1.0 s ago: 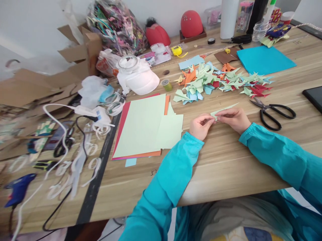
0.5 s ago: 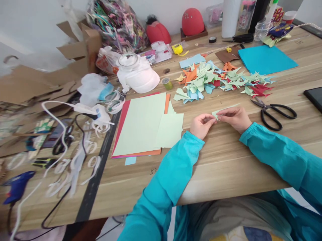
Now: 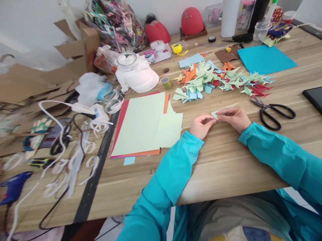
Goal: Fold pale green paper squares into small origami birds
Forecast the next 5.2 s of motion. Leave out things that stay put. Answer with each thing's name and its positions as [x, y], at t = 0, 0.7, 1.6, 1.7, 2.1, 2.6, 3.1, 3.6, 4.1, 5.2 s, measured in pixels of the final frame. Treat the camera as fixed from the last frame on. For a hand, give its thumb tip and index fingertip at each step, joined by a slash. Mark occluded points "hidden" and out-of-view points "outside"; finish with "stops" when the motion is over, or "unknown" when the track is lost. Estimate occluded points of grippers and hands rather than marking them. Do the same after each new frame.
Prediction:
left hand: [217, 121]/[216, 120] [217, 120]/[214, 120] [217, 119]/[214, 120] [217, 119]/[214, 120] [217, 119]/[213, 120] [218, 120]/[215, 121] [218, 119]/[214, 120] [218, 119]/[214, 120] [219, 118]/[211, 116] [214, 117]/[211, 114]

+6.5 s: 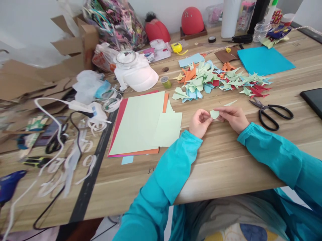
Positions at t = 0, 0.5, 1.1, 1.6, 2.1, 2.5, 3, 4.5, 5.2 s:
pale green origami figure: [216, 114] [221, 111] [210, 110] [213, 111] [213, 113] [208, 110] stops
left hand: [216, 118]/[209, 116] [216, 122]/[216, 122] [214, 116]/[206, 110] [215, 116]/[208, 110] [217, 121]/[217, 116] [215, 119]/[215, 115] [215, 117]/[214, 116] [215, 116]/[214, 116] [213, 113]/[210, 112]
right hand: [218, 112]/[213, 110] [216, 119]/[207, 114] [220, 115]/[214, 108] [218, 113]/[218, 108] [219, 113]/[218, 113] [215, 118]/[215, 117] stops

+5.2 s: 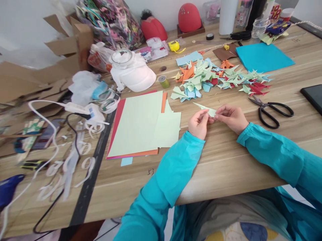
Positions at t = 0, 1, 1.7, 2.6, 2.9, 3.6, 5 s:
pale green origami figure: [208, 110] [210, 112] [209, 112] [217, 109] [219, 107] [224, 107] [226, 110]
left hand: [212, 112]/[209, 111] [216, 117]/[210, 112] [215, 115]/[209, 112] [208, 112]/[207, 110] [208, 112]/[207, 111] [213, 115]/[214, 115] [218, 120]/[215, 121]
right hand: [214, 117]/[216, 114] [213, 120]/[212, 115] [215, 118]/[213, 113] [227, 104]/[225, 101] [219, 113]/[220, 116] [217, 115]/[218, 116] [220, 120]/[221, 114]

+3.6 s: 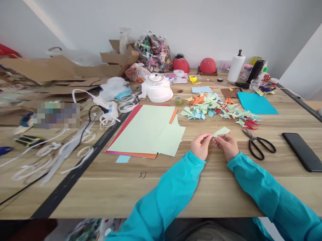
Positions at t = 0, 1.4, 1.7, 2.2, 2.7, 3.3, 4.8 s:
pale green origami figure: [221, 132] [224, 134] [224, 136] [225, 142] [222, 146] [219, 148] [216, 153]
left hand: [212, 136]/[213, 136] [216, 140]/[213, 141] [218, 141]/[214, 142] [219, 142]/[214, 144] [218, 141]/[210, 144] [215, 142]/[216, 134] [213, 142]/[218, 144]
right hand: [215, 137]/[215, 138] [217, 141]/[218, 137] [217, 143]/[217, 139] [224, 147]/[223, 147] [223, 149]/[217, 146] [220, 151]/[220, 153] [219, 154]/[218, 157]

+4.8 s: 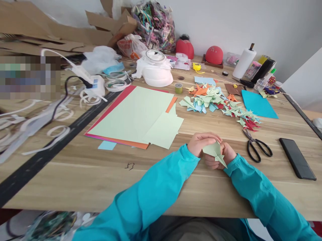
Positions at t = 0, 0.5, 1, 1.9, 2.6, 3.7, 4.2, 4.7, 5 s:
pale green origami figure: [215, 151] [221, 143] [225, 131] [216, 128] [213, 114] stops
pale green paper square: [165, 131] [165, 131] [165, 131] [165, 131] [165, 131] [166, 132] [209, 131] [222, 134] [219, 133]
left hand: [216, 140]/[220, 143] [214, 137]/[211, 138] [221, 144]/[218, 138] [200, 129]/[202, 124] [202, 129]/[205, 127] [166, 128]/[154, 116] [200, 126]/[194, 118] [212, 136]/[207, 133] [206, 132]/[201, 128]
right hand: [218, 153]/[217, 155] [223, 148]/[217, 145] [221, 137]/[221, 136] [219, 133]/[220, 134] [223, 123]/[223, 121] [222, 139]/[220, 139] [226, 137]/[220, 133] [233, 131]/[229, 131] [233, 131]/[230, 133]

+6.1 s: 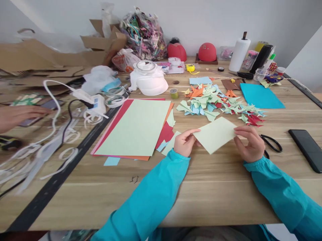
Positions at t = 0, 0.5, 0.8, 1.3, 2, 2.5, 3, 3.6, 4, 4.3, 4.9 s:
pale green paper square: [215, 135] [215, 146] [214, 143] [215, 142] [215, 146] stops
left hand: [199, 134]/[200, 131] [200, 146]/[206, 143] [198, 146]/[203, 143] [199, 147]/[201, 137] [221, 170]/[217, 152] [212, 164]/[213, 153] [216, 168]/[215, 152] [215, 169]/[214, 150] [215, 166]/[213, 148] [216, 170]/[218, 156] unknown
right hand: [235, 138]/[233, 134] [228, 149]/[221, 149] [221, 154]/[220, 148] [221, 147]/[224, 152] [223, 149]/[220, 142] [223, 150]/[216, 146] [224, 151]/[218, 145] [228, 151]/[217, 145] [227, 151]/[217, 145] [225, 149]/[216, 139] [225, 151]/[216, 142]

